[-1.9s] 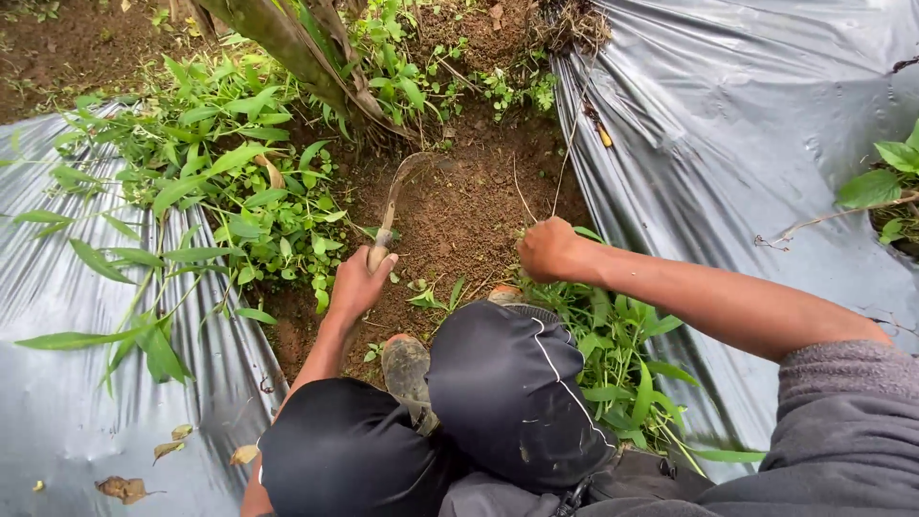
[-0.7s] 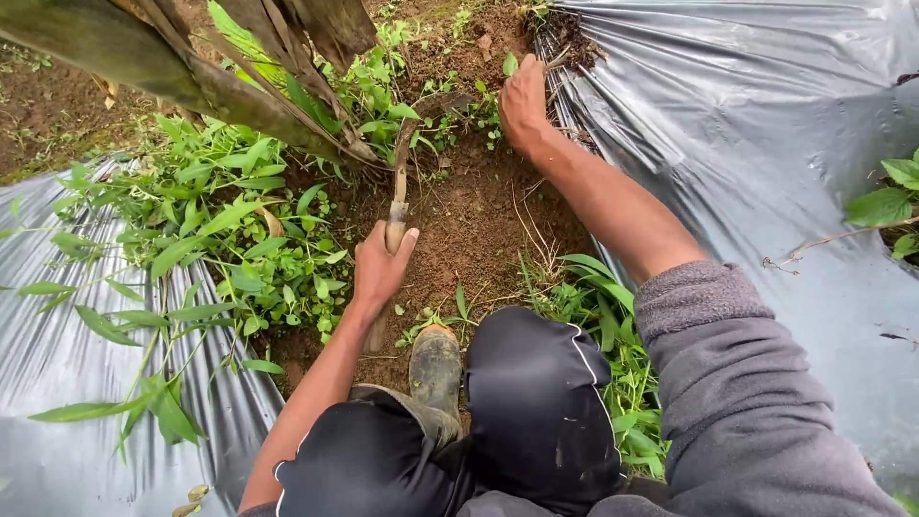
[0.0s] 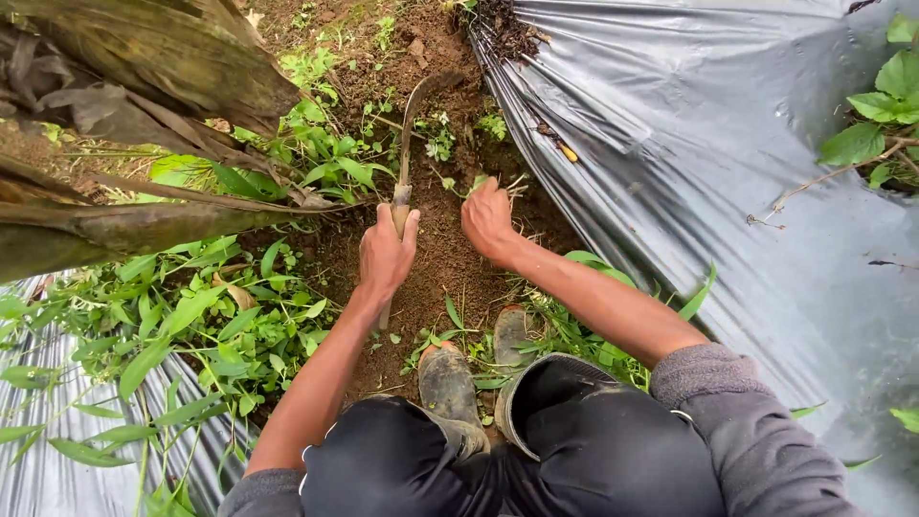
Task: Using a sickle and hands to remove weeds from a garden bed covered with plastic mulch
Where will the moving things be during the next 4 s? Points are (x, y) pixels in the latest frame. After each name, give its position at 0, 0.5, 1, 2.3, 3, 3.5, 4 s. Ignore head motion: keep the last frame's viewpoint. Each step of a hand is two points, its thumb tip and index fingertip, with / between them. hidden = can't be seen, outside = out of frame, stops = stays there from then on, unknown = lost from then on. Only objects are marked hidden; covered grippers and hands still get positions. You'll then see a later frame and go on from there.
sickle with wooden handle: (402, 187) (402, 228) (384, 213) (403, 247) (389, 211) (367, 231) (378, 254)
clump of small-leaved weeds: (437, 138) (437, 138) (437, 138) (437, 138) (437, 138) (437, 138) (433, 191)
left hand: (411, 220)/(405, 227) (416, 254)/(402, 257) (399, 241)/(392, 248) (412, 274)/(397, 275) (403, 244)/(391, 246) (384, 263)/(377, 268) (393, 279)/(391, 287)
right hand: (477, 208)/(492, 211) (502, 247)/(510, 233) (491, 115)/(489, 119) (469, 287)/(476, 245) (476, 291)/(487, 257) (455, 203)/(471, 203) (461, 195)/(468, 201)

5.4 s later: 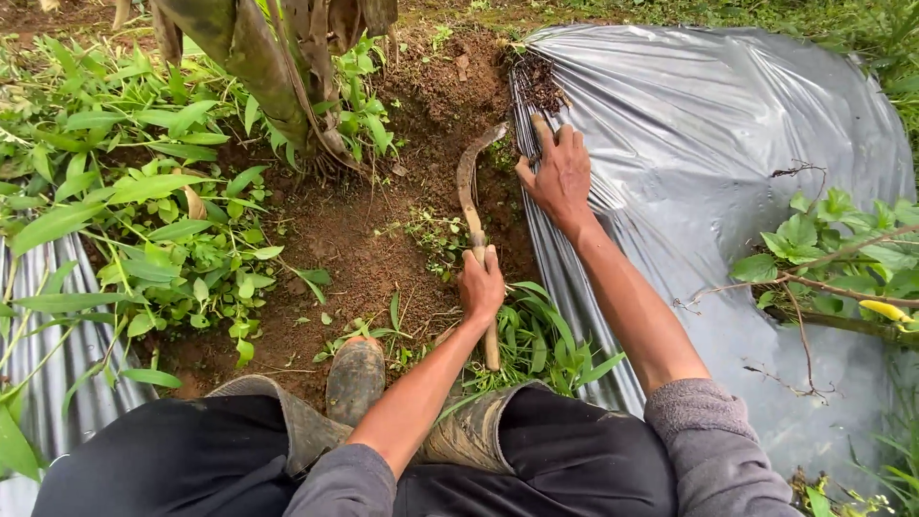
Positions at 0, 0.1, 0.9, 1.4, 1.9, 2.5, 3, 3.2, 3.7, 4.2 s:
sickle with wooden handle: (477, 236) (481, 236) (495, 233) (501, 257) (497, 245) (518, 291) (522, 300) (495, 267) (500, 264) (489, 244)
left hand: (486, 254)/(487, 260) (492, 254)/(493, 260) (509, 249)/(510, 266) (511, 269)/(514, 281) (510, 261)/(511, 275) (529, 309)/(534, 318) (528, 315)/(535, 320) (508, 279)/(518, 294) (505, 272)/(518, 295) (495, 249)/(507, 277)

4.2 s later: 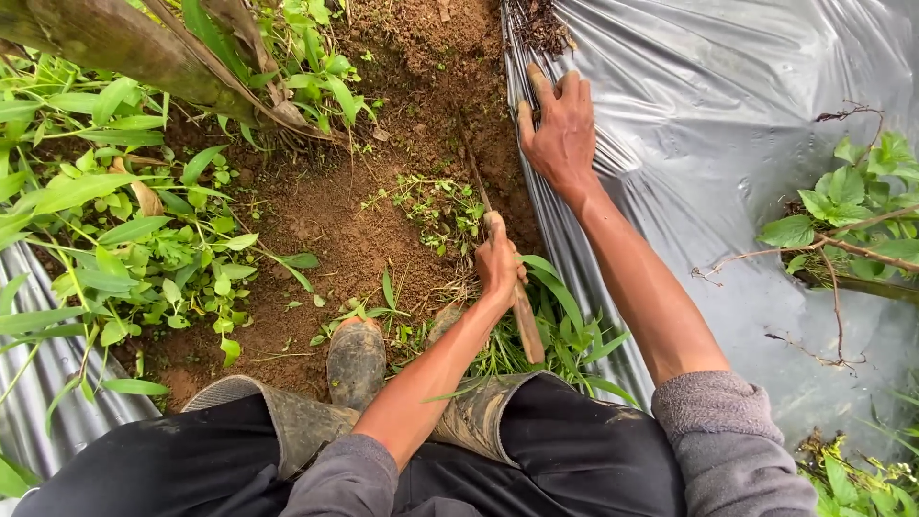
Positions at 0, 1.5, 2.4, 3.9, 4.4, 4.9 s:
sickle with wooden handle: (490, 213) (465, 196) (350, 185) (374, 213) (369, 225) (341, 241)
left hand: (496, 218)/(511, 248) (484, 211)/(491, 224) (356, 215)/(337, 206) (373, 233)/(365, 232) (369, 249)/(362, 247) (347, 254)/(351, 264)
right hand: (523, 100)/(533, 62) (492, 97)/(495, 108) (458, 194)/(441, 173) (443, 223)/(449, 205) (468, 205)/(468, 197) (459, 205)/(457, 195)

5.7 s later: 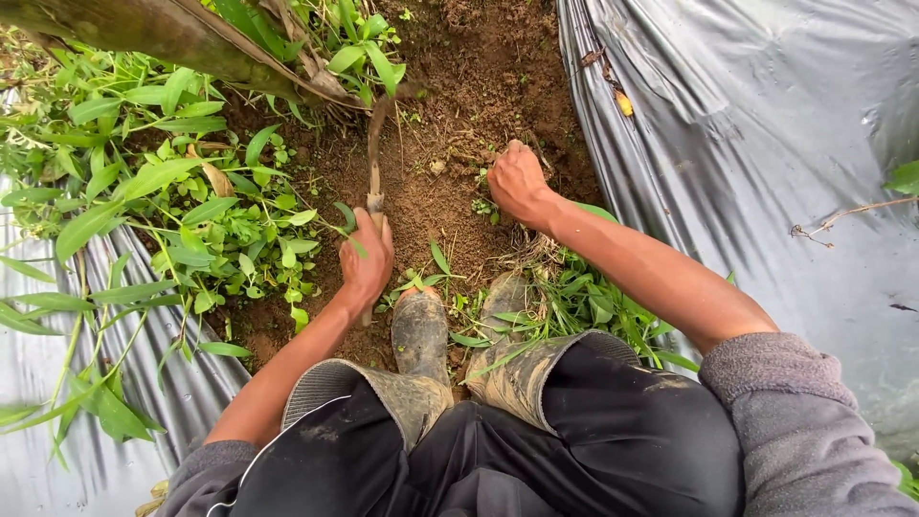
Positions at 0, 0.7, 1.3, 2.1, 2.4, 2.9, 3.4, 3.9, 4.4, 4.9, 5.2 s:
sickle with wooden handle: (375, 198) (375, 214) (366, 217) (380, 224) (368, 196) (364, 206) (365, 248) (359, 218) (375, 238) (361, 174) (356, 219)
clump of small-leaved weeds: (488, 192) (511, 204) stops
bunch of leafy green weeds: (366, 52) (366, 52) (356, 50) (364, 26) (368, 49) (362, 82) (359, 95) (370, 89) (360, 79) (357, 80) (354, 84)
left hand: (390, 231)/(387, 235) (391, 239)/(376, 235) (387, 240)/(382, 242) (398, 264)/(389, 257) (389, 222)/(389, 228) (382, 219)/(392, 242) (385, 268)/(392, 287) (376, 236)/(386, 261) (396, 255)/(397, 274) (376, 192)/(380, 214) (374, 228)/(382, 252)
right hand: (498, 175)/(512, 181) (458, 114)/(468, 105) outside/(361, 22) (374, 44)/(365, 53) (388, 65)/(386, 76) (409, 89)/(398, 101) (412, 97)/(405, 109) (441, 119)/(439, 138) (407, 91)/(419, 73) (407, 57)/(406, 74) (410, 67)/(405, 75)

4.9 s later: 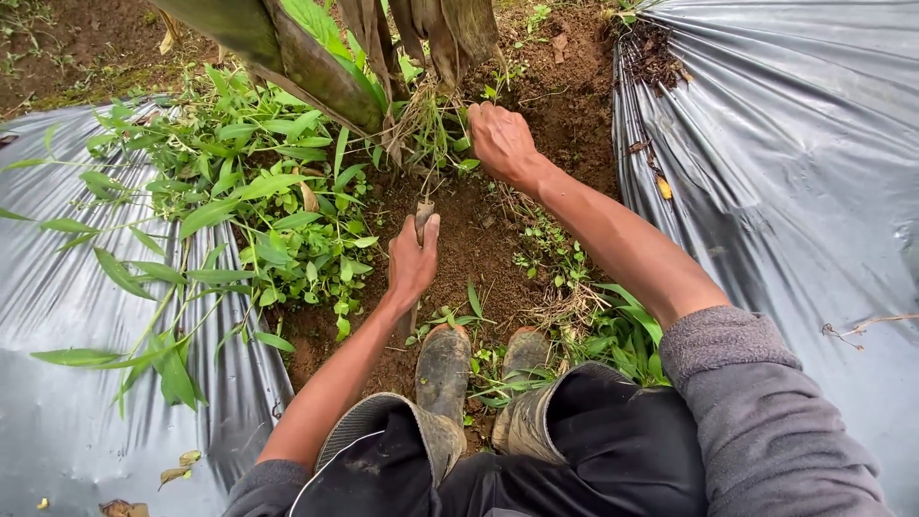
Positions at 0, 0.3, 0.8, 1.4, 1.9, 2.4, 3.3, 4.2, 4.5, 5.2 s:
sickle with wooden handle: (425, 204) (413, 240) (413, 239) (419, 254) (413, 254) (417, 222) (424, 263) (430, 266) (419, 239) (473, 245)
bunch of leafy green weeds: (438, 129) (435, 132) (446, 132) (441, 129) (431, 130) (453, 129) (478, 162) (535, 170) (548, 194) (553, 204)
left hand: (434, 221)/(433, 241) (427, 250)/(429, 273) (425, 255)/(425, 276) (431, 278)/(431, 296) (431, 267)/(426, 288) (429, 238)/(432, 239) (435, 283)/(433, 302) (436, 285)/(431, 294) (438, 267)/(419, 261) (466, 261)/(466, 273)
right hand: (482, 118)/(478, 131) (483, 125)/(477, 131) (488, 168)/(484, 167) (487, 173)/(474, 148) (468, 138)/(460, 142) (476, 123)/(480, 128) (496, 170)/(504, 174) (528, 197)/(523, 193) (467, 216)/(457, 183) (511, 258)/(512, 219)

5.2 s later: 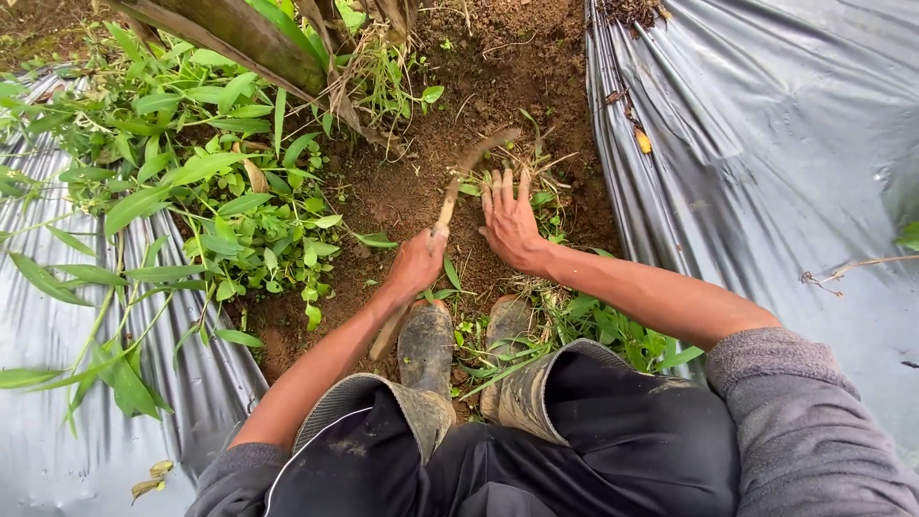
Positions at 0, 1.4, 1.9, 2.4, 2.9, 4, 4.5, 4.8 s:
sickle with wooden handle: (444, 218) (489, 214) (395, 189) (417, 200) (415, 207) (416, 244) (428, 245) (385, 220)
bunch of leafy green weeds: (526, 169) (534, 189) (536, 184) (535, 170) (532, 130) (535, 125) (541, 127) (539, 113)
left hand: (438, 236)/(439, 249) (478, 229)/(473, 237) (411, 211)/(405, 207) (418, 226)/(412, 220) (422, 226)/(418, 224) (422, 265)/(420, 268) (434, 263)/(426, 265) (399, 239)/(393, 241)
right hand: (485, 230)/(483, 188) (507, 216)/(504, 191) (505, 202)/(513, 181) (472, 194)/(505, 195) (503, 130)/(501, 146) (508, 147)/(506, 154) (514, 152)/(507, 163) (516, 144)/(514, 150)

